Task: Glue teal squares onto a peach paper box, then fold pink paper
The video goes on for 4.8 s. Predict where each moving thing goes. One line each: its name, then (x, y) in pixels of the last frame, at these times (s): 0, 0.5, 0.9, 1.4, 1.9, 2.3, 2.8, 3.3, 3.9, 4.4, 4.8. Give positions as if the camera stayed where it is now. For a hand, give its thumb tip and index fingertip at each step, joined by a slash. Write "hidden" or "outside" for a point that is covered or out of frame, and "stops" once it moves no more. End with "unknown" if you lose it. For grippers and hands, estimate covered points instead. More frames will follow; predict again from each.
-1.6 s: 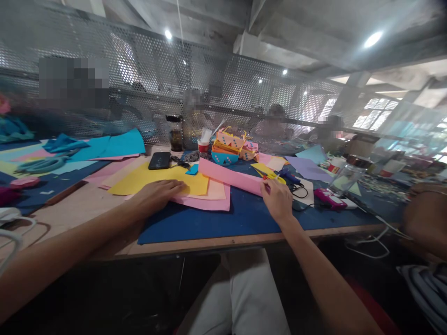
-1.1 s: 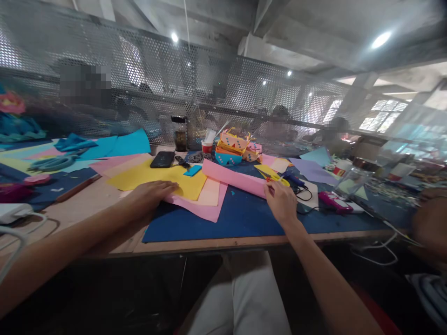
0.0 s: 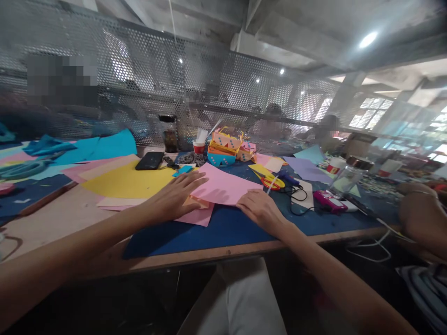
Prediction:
pink paper sheet: (223, 187) (227, 187) (218, 180) (211, 182) (211, 189) (209, 197) (212, 198) (216, 199) (216, 195) stops
left hand: (203, 205)/(208, 181) (202, 205)/(209, 204) (190, 189)/(194, 190) (200, 202)/(207, 201) (204, 210)/(209, 209) (212, 216)/(213, 215) (212, 214)/(209, 215) unknown
right hand: (238, 206)/(237, 207) (252, 205)/(251, 207) (243, 196)/(241, 193) (236, 206)/(237, 207) (251, 213)/(249, 212) (253, 216)/(249, 213) (254, 216)/(252, 214) (259, 212)/(259, 212) (262, 208)/(264, 213) stops

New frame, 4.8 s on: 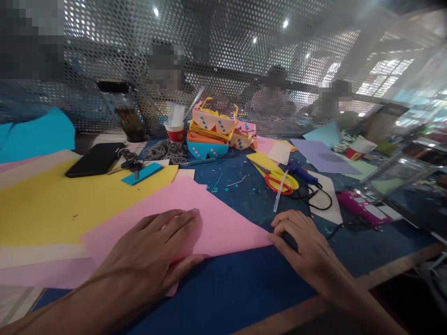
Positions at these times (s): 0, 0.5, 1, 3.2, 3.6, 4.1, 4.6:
right hand: (273, 234)/(279, 240) (274, 233)/(279, 240) (274, 233)/(281, 240) (281, 235)/(283, 240) stops

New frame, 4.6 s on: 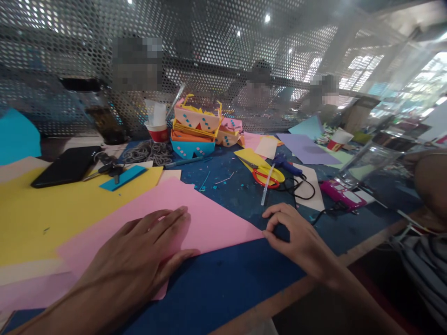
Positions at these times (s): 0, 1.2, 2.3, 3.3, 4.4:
left hand: (195, 255)/(189, 217) (181, 249)/(189, 219) (186, 255)/(198, 219) (188, 292)/(203, 236) (197, 317)/(210, 248)

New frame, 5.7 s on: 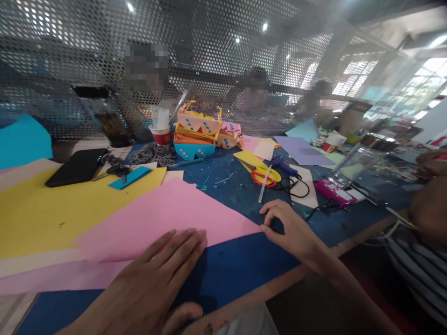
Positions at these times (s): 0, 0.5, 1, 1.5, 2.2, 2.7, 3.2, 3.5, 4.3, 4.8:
left hand: (200, 309)/(209, 244) (203, 305)/(214, 245) (202, 305)/(210, 246) (203, 309)/(212, 248) (204, 307)/(216, 247) (201, 304)/(213, 248) (207, 302)/(216, 247) (211, 302)/(216, 247) (175, 300)/(190, 250) (145, 308)/(165, 256)
right hand: (267, 224)/(269, 226) (275, 223)/(267, 219) (215, 288)/(211, 250) (219, 277)/(214, 247) (260, 252)/(248, 236) (281, 240)/(270, 229) (252, 258)/(246, 240) (253, 256)/(246, 240) (256, 254)/(246, 239) (256, 253)/(246, 239)

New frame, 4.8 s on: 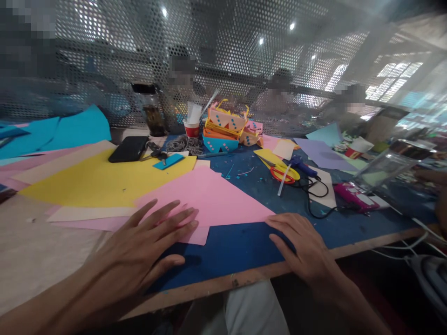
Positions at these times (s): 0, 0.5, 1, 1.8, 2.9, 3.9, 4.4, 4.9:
left hand: (184, 259)/(200, 223) (148, 255)/(173, 228) (140, 254)/(165, 229) (187, 262)/(202, 229) (208, 216)/(208, 218) (215, 216)/(207, 216) stops
right hand: (274, 236)/(266, 222) (275, 237)/(266, 223) (275, 235)/(266, 223) (251, 238)/(244, 229) (235, 222)/(225, 219) (249, 221)/(241, 215) (261, 221)/(250, 214) (272, 220)/(261, 214)

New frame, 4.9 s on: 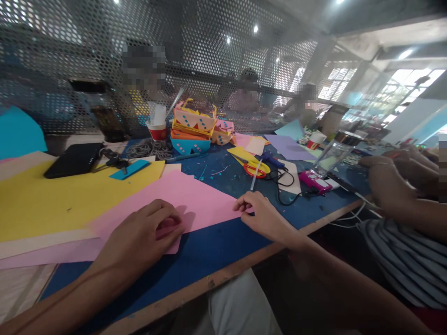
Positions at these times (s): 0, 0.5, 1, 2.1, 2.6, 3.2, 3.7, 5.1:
pink paper sheet: (175, 202) (175, 201) (176, 202) (179, 204) (179, 204) (178, 206) (179, 206) (173, 217)
left hand: (185, 224)/(179, 223) (185, 225)/(178, 222) (184, 224)/(177, 222) (176, 230)/(178, 222) (158, 235)/(172, 221) (131, 241)/(152, 222) unknown
right hand: (246, 215)/(236, 211) (253, 212)/(242, 210) (263, 208)/(251, 209) (256, 215)/(246, 219) (256, 215)/(245, 219) (255, 214)/(245, 218) (255, 215)/(245, 218) (247, 213)/(242, 205)

